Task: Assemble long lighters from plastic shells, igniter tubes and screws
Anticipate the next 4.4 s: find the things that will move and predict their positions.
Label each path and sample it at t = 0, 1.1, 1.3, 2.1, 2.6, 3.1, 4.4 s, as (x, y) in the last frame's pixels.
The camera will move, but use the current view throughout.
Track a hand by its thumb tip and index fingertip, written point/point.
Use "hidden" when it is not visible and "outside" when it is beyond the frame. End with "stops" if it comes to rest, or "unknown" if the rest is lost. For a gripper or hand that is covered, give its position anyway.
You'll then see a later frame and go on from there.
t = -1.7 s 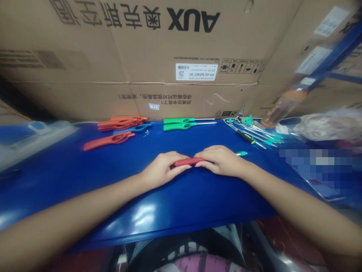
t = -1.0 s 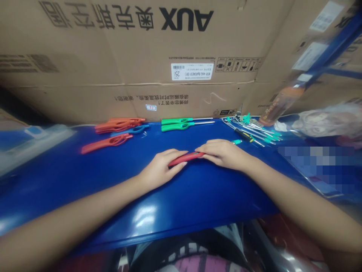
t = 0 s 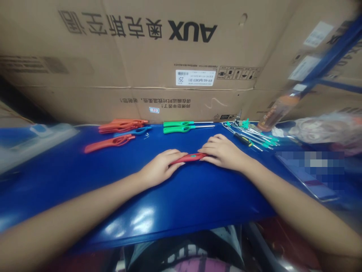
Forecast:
small teal plastic collar: hidden (220, 145) (217, 148) (205, 151) (203, 156) (203, 157) (207, 154)
left hand: (183, 163)/(190, 155) (178, 157)/(184, 149) (178, 158)/(186, 150) (181, 162)/(184, 154) (182, 167)/(185, 161) (185, 168)/(187, 160) (184, 166)/(184, 157)
right hand: (201, 160)/(198, 152) (220, 147)/(216, 147) (215, 151)/(211, 151) (205, 153)/(202, 151) (203, 159)/(200, 156) (203, 158)/(202, 160) (205, 156)/(203, 156)

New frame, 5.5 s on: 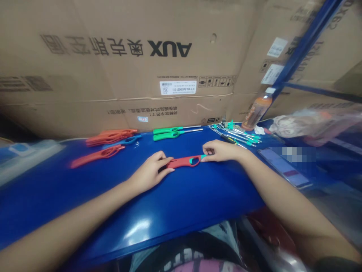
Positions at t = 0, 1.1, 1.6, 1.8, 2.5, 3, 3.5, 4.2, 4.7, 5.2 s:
black and yellow screwdriver: (228, 138) (228, 138) (224, 137) (224, 137) (220, 121) (206, 133) (203, 136) (201, 138) stops
small metal screw: hidden hidden hidden (135, 145) (153, 146) (170, 139) (169, 141) (173, 143) (174, 145) (175, 146)
left hand: (174, 169)/(176, 160) (163, 156)/(162, 148) (134, 149)/(132, 145) (134, 148)/(133, 147) (155, 142)/(151, 144) (172, 142)/(171, 137) (173, 139)/(170, 139) (175, 143)/(172, 141) stops
right hand: (201, 161)/(209, 158) (227, 143)/(232, 141) (225, 142)/(230, 140) (225, 142)/(230, 141) (212, 121)/(215, 123) (206, 128)/(210, 131) (204, 132)/(209, 134) (203, 133)/(206, 134) stops

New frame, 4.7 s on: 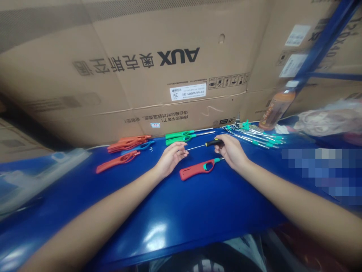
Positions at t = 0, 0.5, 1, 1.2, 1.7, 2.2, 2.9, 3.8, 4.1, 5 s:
black and yellow screwdriver: (212, 143) (213, 142) (214, 141) (215, 141) (216, 140) (216, 139) (217, 139) (215, 138) (213, 141) (211, 126)
small metal screw: (186, 150) (188, 150) (189, 151) (190, 151) (191, 150) (191, 150) (192, 153) (192, 154) (193, 156) (188, 155)
left hand: (185, 147)/(185, 144) (186, 149)/(186, 146) (188, 150)/(188, 147) (188, 150)/(188, 147) (192, 155)/(190, 148) (194, 153)/(190, 151) (196, 156)/(192, 155) (196, 157)/(193, 156) (196, 158)/(194, 159) (193, 183)/(193, 164)
right hand: (215, 137)/(219, 139) (216, 135)/(219, 137) (214, 134)/(217, 134) (215, 133)/(219, 134) (217, 132)/(221, 133) (219, 131)/(222, 132) (216, 130)/(218, 128) (214, 136)/(218, 126) (211, 143)/(211, 128) (206, 134)/(213, 102)

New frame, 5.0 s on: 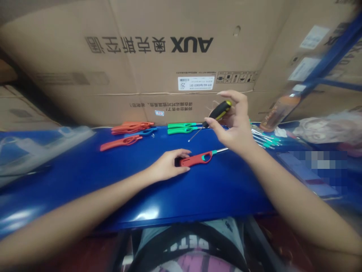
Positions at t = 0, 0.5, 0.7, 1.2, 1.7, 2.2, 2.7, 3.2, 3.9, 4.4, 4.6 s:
black and yellow screwdriver: (214, 116) (206, 128) (204, 130) (200, 134) (197, 133) (200, 134) (197, 135) (196, 137) (197, 136) (202, 138) (197, 135)
small metal screw: (189, 141) (191, 153) stops
right hand: (208, 123)/(219, 93) (200, 135)/(211, 114) (198, 138)/(208, 116) (193, 144)/(200, 124) (192, 143)/(195, 121) (194, 136)/(197, 122) (199, 131)/(192, 123) (197, 135)/(191, 126) (198, 134)/(192, 121) (200, 135)/(196, 127) (203, 131)/(193, 123)

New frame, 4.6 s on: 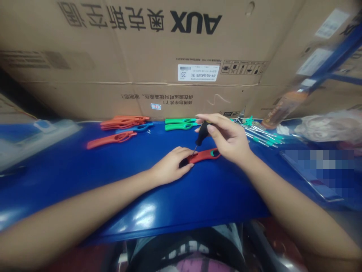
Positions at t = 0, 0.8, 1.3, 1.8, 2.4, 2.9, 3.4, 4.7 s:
right hand: (210, 128)/(197, 119) (202, 133)/(199, 118) (203, 130)/(199, 119) (208, 128)/(195, 114) (202, 132)/(196, 120) (201, 133)/(191, 116) (201, 133)/(197, 121) (198, 137)/(193, 123)

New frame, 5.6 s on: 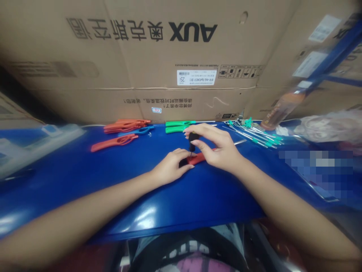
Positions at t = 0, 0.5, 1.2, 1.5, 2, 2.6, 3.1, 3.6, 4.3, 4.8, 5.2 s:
red long lighter: (201, 157) (190, 159) (180, 121) (183, 122) (184, 120) stops
small teal plastic collar: hidden (206, 157) (193, 119) (194, 121) (195, 119) stops
black and yellow screwdriver: (193, 140) (249, 106) (243, 135) (242, 135) (242, 135) (240, 134) (245, 134) (245, 134) (245, 134) (245, 134) hidden
red lighter shell half: (114, 143) (114, 143) (114, 143) (114, 143) (114, 143) (114, 143) (114, 143) (114, 142) (195, 164) (192, 160) (196, 158)
red lighter shell half: (114, 141) (114, 141) (114, 141) (114, 141) (114, 141) (114, 141) (114, 141) (116, 138) (195, 160) (194, 155) (208, 136)
left hand: (194, 166)/(197, 158) (176, 165)/(180, 155) (173, 125)/(172, 126) (174, 125)/(175, 125) (176, 122)/(176, 120) (177, 123)/(178, 120) (160, 134)/(156, 122) (111, 152)/(114, 145) (184, 168)/(191, 159) (182, 164)/(183, 155) (181, 164)/(182, 147)
right hand: (195, 142)/(184, 135) (241, 106)/(250, 103) (238, 140)/(232, 133) (237, 139)/(230, 134) (236, 138)/(229, 134) (232, 140)/(228, 135) (225, 131)/(233, 139) (217, 138)/(223, 146) (198, 167)/(196, 163) (200, 167)/(202, 160) (212, 135)/(213, 137)

